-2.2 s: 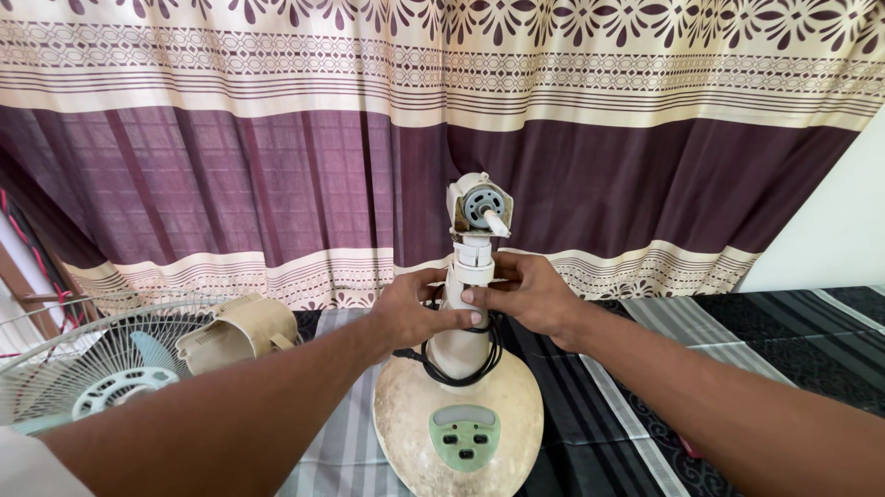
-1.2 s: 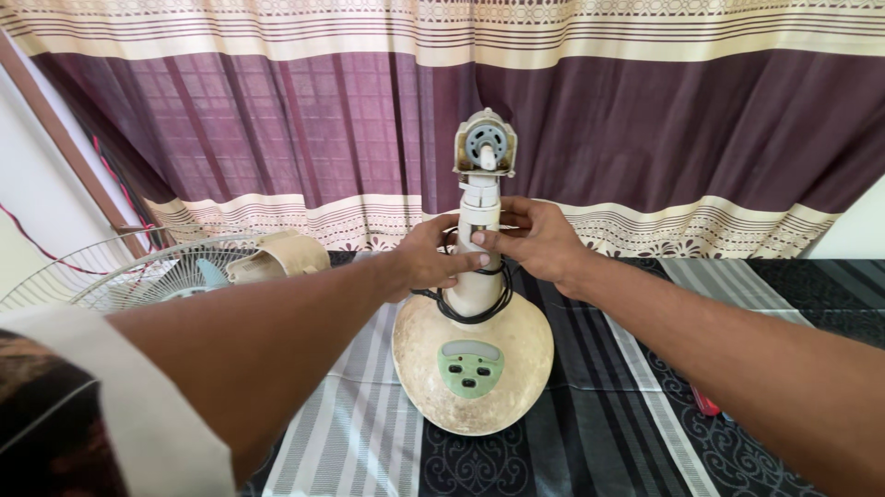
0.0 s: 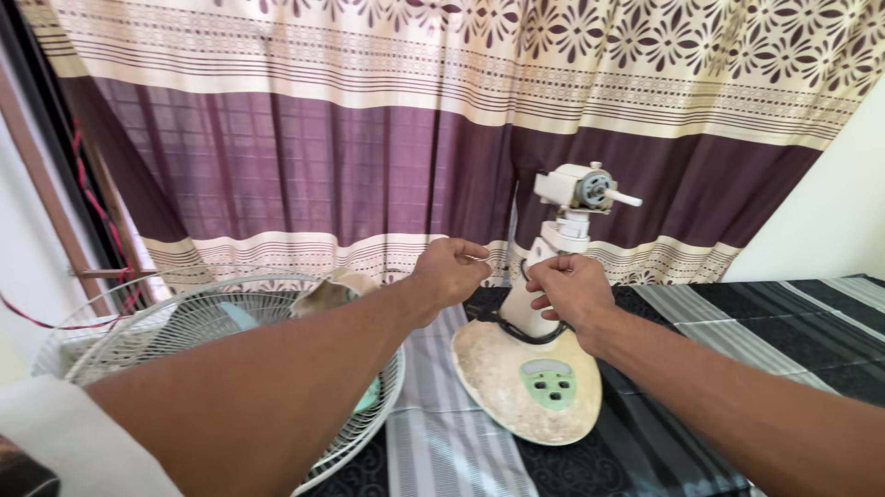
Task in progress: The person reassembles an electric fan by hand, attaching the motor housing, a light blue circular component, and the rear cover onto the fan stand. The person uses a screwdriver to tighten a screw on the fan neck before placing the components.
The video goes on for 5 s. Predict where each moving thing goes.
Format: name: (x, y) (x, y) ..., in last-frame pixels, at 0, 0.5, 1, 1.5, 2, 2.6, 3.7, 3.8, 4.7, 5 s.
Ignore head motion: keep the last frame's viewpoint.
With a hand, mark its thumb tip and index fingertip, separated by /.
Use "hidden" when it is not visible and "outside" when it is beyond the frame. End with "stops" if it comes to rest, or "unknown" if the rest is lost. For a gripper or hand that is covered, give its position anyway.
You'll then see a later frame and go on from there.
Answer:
beige plastic motor cover with handle: (332, 293) (332, 293) (355, 304) (348, 298) (346, 293) (368, 273) (421, 258) (424, 256) (428, 266) (410, 274)
left hand: (492, 268)/(487, 257) (376, 292)/(372, 278) (361, 315)/(338, 303) (374, 331)/(357, 312) (366, 330)/(363, 319) (375, 260)/(366, 262) (376, 203)/(378, 224) (374, 211)/(368, 225) (383, 231)/(411, 266) (366, 241)/(390, 267)
right hand: (530, 270)/(533, 277) (431, 277)/(432, 282) (395, 293)/(392, 299) (396, 303)/(393, 312) (394, 309)/(390, 319) (401, 284)/(401, 291) (464, 223)/(453, 224) (466, 219)/(455, 220) (448, 215)/(451, 212) (439, 228)/(440, 224)

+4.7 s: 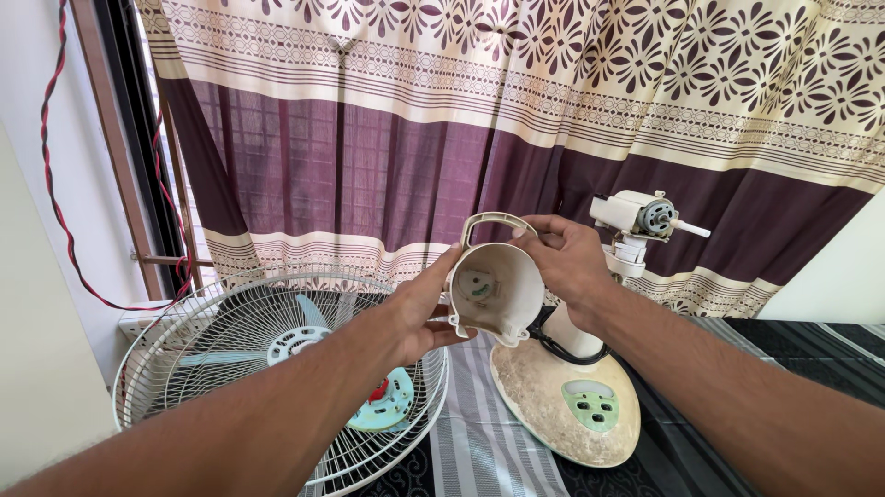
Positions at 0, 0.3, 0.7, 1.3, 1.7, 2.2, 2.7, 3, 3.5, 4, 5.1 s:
beige plastic motor cover with handle: (494, 283) (474, 289) (419, 287) (393, 290) (399, 297) (398, 305) (401, 311) (415, 328) stops
light blue round plate with red nut: (382, 399) (382, 399) (382, 399) (382, 399) (382, 399) (382, 399) (382, 399) (382, 399) (382, 399) (375, 394) (426, 307)
left hand: (455, 246)/(474, 281) (437, 254)/(452, 280) (383, 265)/(383, 275) (358, 275)/(364, 282) (374, 290)/(373, 289) (373, 301)/(362, 303) (371, 325)/(347, 321) (361, 344)/(344, 335) (344, 380)/(327, 375) (346, 401)/(326, 384) (405, 300)/(403, 286)
right hand: (517, 235)/(516, 232) (505, 246)/(503, 243) (448, 250)/(449, 243) (423, 273)/(422, 254) (429, 285)/(430, 267) (434, 299)/(442, 282) (443, 315)/(462, 300) (420, 349)/(419, 348) (404, 380)/(403, 361) (398, 380)/(398, 365) (463, 305)/(456, 312)

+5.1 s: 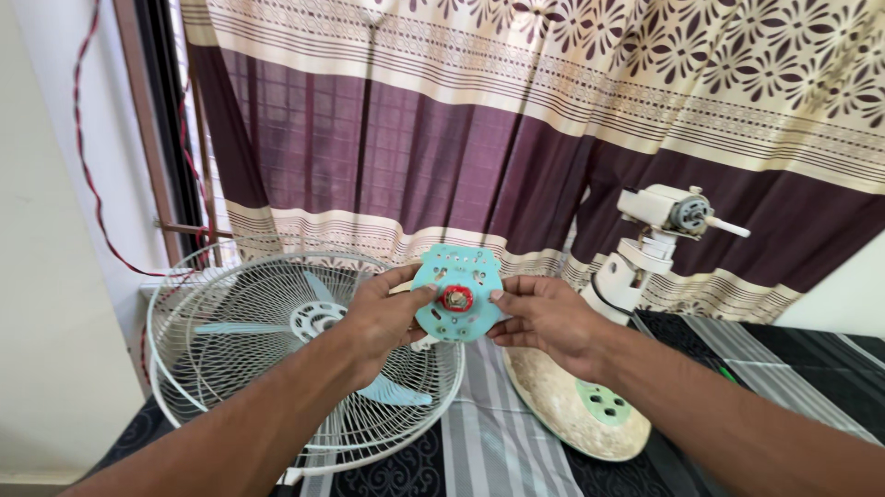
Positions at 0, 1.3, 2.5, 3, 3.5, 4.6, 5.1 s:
light blue round plate with red nut: (458, 294) (720, 332) (764, 292) (779, 311) (805, 322) (790, 307) (783, 298)
left hand: (436, 286)/(432, 272) (648, 304)/(658, 302) (714, 327)/(700, 325) (715, 327)/(696, 333) (740, 298)/(712, 313) (725, 273)/(712, 273) (713, 264)/(699, 260)
right hand: (493, 295)/(485, 301) (733, 331)/(698, 319) (753, 320)/(732, 311) (821, 299)/(788, 302) (806, 301)/(775, 284) (801, 312)/(783, 297) (787, 322)/(764, 296)

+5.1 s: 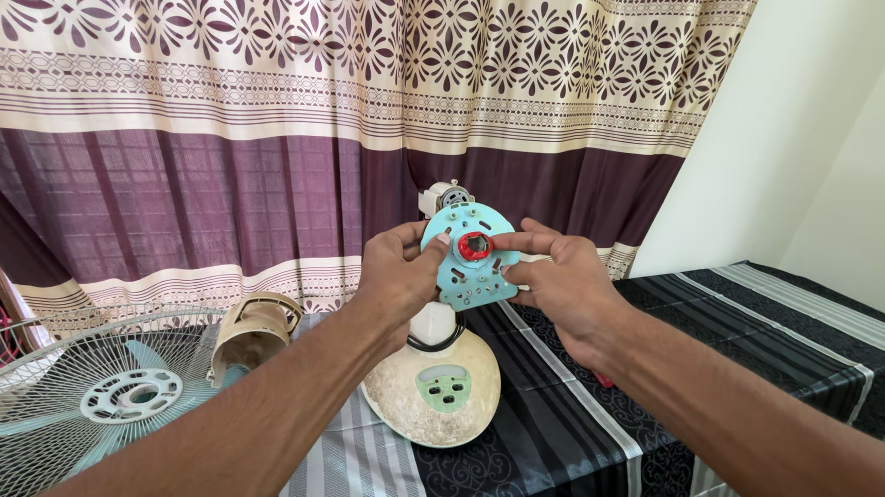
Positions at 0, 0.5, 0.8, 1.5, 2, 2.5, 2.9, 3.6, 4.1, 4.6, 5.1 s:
light blue round plate with red nut: (473, 254) (477, 248) (480, 248) (485, 239) (491, 241) (490, 222) (474, 218) (452, 202) stops
left hand: (446, 237)/(450, 235) (452, 229)/(455, 222) (455, 226)/(459, 222) (460, 220)/(463, 214) (467, 219)/(469, 214) (461, 230)/(450, 216) (446, 227)/(436, 214) (426, 211)/(418, 202) (424, 211)/(411, 199) stops
right hand: (501, 273)/(489, 255) (504, 275)/(493, 246) (508, 271)/(499, 243) (503, 275)/(488, 261) (525, 243)/(529, 233) (523, 227)/(518, 223) (504, 221)/(501, 216) (480, 206)/(478, 202) stops

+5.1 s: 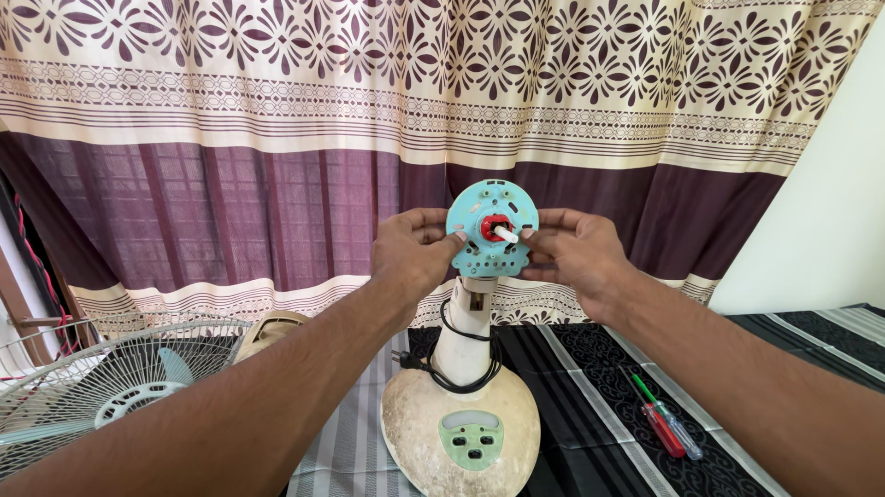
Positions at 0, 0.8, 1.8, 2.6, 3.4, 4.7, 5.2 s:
left hand: (461, 240)/(445, 221) (462, 237)/(452, 225) (461, 240)/(453, 232) (466, 259)/(457, 248) (468, 253)/(461, 253) (471, 251)/(451, 233) (466, 222)/(462, 200)

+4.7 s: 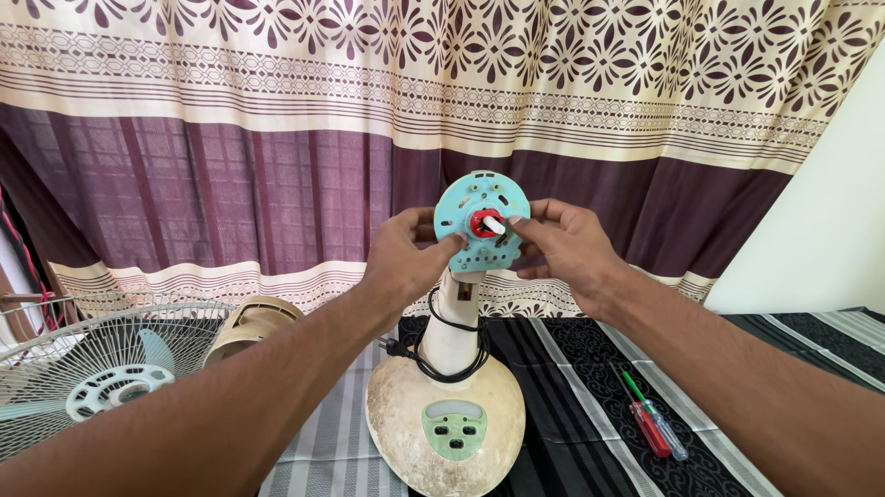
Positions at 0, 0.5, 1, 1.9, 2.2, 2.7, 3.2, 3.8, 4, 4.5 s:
left hand: (461, 240)/(442, 220) (457, 210)/(454, 186) (468, 215)/(467, 213) (469, 218)/(467, 211) (465, 224)/(446, 187) (469, 229)/(446, 188) (464, 243)/(423, 198) (474, 284)/(420, 242) (485, 300)/(441, 264) (515, 320)/(478, 286)
right hand: (512, 220)/(511, 225) (511, 217)/(510, 207) (505, 221)/(497, 207) (509, 218)/(498, 205) (510, 221)/(501, 203) (508, 228)/(503, 204) (519, 236)/(519, 213) (562, 265)/(564, 234) (575, 276)/(569, 249) (605, 294)/(595, 270)

